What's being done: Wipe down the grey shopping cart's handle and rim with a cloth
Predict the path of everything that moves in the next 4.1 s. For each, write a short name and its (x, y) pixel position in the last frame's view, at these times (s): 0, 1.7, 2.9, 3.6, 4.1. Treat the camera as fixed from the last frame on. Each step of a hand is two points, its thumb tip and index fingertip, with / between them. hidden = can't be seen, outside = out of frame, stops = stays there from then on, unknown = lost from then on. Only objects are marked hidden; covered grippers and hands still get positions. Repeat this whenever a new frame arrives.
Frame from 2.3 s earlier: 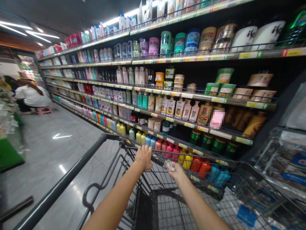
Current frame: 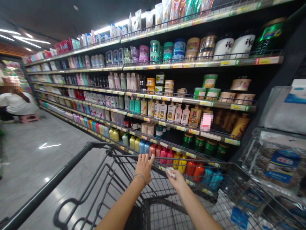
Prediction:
white cloth: (171, 172) (174, 193) (160, 189) (159, 180) hidden
left hand: (149, 174)/(153, 154) (150, 173)/(152, 155) (148, 165)/(154, 156) stops
right hand: (170, 172)/(172, 168) (174, 191)/(177, 188) (158, 187)/(161, 185) (159, 184)/(160, 179) unknown

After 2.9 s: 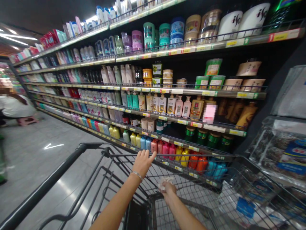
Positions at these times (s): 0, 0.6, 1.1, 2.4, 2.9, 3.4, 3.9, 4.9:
white cloth: (164, 185) (162, 178) hidden (157, 188) (153, 182) (159, 163) (165, 155) (205, 154)

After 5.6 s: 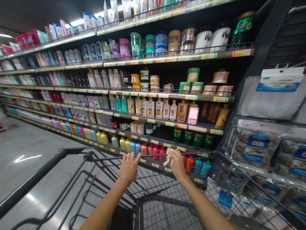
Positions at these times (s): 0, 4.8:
grey wire shopping cart: (142, 194) (134, 192)
left hand: (134, 167)/(140, 154) (126, 170)/(130, 158)

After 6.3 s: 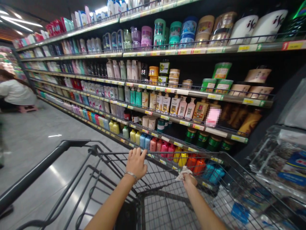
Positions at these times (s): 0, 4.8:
white cloth: (184, 174) (166, 165)
grey wire shopping cart: (148, 192) (162, 197)
left hand: (144, 164)/(146, 153) (145, 157)/(147, 152)
right hand: (182, 174)/(186, 173) (166, 165)/(169, 164)

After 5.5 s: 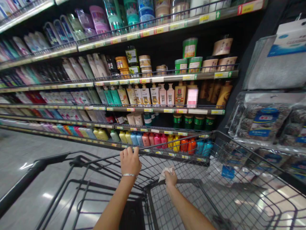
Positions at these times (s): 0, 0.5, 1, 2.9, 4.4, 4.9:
white cloth: (165, 174) (161, 170) (155, 165) (150, 178) (182, 162) (187, 158)
grey wire shopping cart: (155, 185) (154, 184) (154, 184) (152, 184) (141, 191) (141, 187)
left hand: (134, 157)/(136, 152) (135, 157)/(137, 151) (133, 157)/(137, 150) (134, 158)/(137, 151) (117, 167)/(123, 153) (169, 160)/(167, 143)

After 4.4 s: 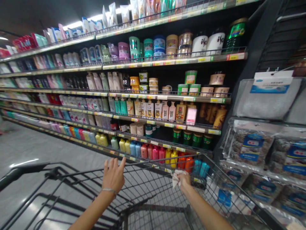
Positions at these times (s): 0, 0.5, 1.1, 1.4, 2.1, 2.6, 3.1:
white cloth: (177, 178) (183, 174) (180, 168) (181, 152) (199, 154) (202, 156) (203, 155)
left hand: (117, 171)/(123, 159) (164, 173)/(164, 156) (164, 174)/(164, 158) (164, 175)/(164, 158) (164, 174)/(163, 158) (165, 175)/(164, 158) (164, 176)/(163, 158)
right hand: (176, 174)/(179, 172) (184, 170)/(186, 171) (181, 162)/(184, 162) (181, 158)/(179, 150) (205, 158)/(198, 156) (207, 159)/(199, 154) (195, 157)/(188, 154)

